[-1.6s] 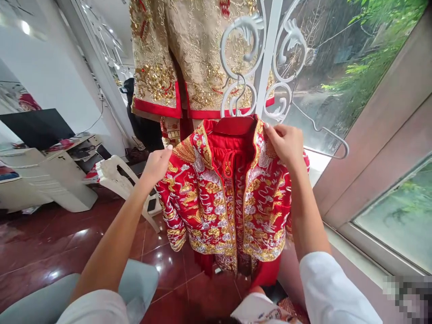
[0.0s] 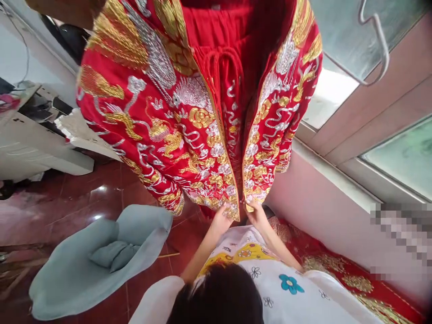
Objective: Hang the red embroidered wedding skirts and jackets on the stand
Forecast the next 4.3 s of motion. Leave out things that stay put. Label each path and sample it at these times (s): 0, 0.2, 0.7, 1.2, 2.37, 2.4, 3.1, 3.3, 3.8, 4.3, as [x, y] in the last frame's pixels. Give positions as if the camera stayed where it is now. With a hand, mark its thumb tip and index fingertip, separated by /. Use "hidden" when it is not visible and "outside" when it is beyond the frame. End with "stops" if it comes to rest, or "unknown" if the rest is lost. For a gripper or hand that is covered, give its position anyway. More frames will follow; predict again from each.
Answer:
red jacket with gold and silver embroidery: [209, 112] [209, 118] [213, 122] [215, 121] [213, 126] [212, 126] [208, 126] [210, 125] [214, 123] [213, 120]
left hand: [228, 203]/[231, 200] [229, 204]/[230, 202] [240, 195]/[243, 195] [233, 193]/[237, 191] [233, 189]/[225, 178] [234, 189]/[225, 177] [244, 200]/[238, 189] [246, 200]/[239, 188] [247, 202]/[243, 190] [247, 202]/[243, 191]
right hand: [246, 201]/[248, 200] [248, 205]/[249, 204] [256, 194]/[258, 204] [251, 197]/[258, 184] [246, 196]/[251, 191] [246, 197]/[251, 190] [251, 195]/[249, 188] [251, 210]/[255, 234] [249, 205]/[250, 215] [249, 203]/[253, 222]

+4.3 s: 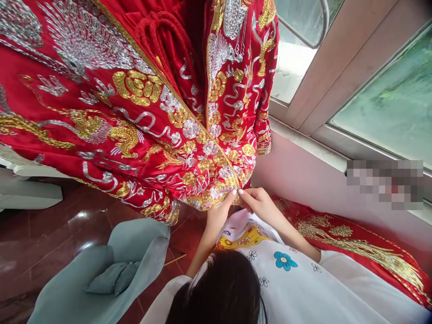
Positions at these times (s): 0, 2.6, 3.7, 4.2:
red jacket with gold and silver embroidery: [179, 112] [195, 132] [162, 119] [186, 129]
left hand: [235, 190]/[229, 180] [218, 181]/[222, 182] unknown
right hand: [236, 190]/[244, 207] [218, 182]/[217, 186] outside [165, 66]/[189, 90]

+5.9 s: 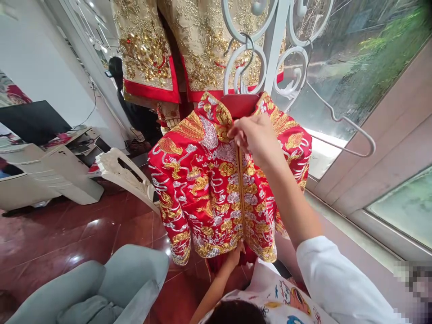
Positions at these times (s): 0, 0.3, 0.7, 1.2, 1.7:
right hand: [238, 122]/[237, 135] [273, 111]/[270, 107] [262, 106]/[277, 119] [265, 114]/[279, 127] [268, 115]/[287, 129]

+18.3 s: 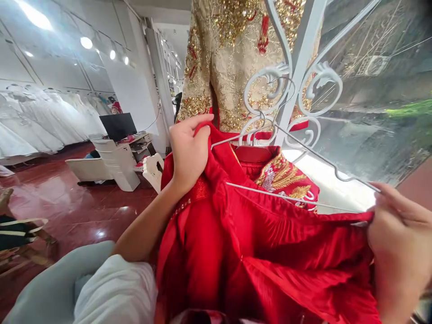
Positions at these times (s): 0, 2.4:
red pleated skirt with beaded trim: [260, 248] [254, 225]
white wire hanger: [287, 171] [270, 172]
left hand: [204, 130]/[214, 118] [172, 208]/[172, 216]

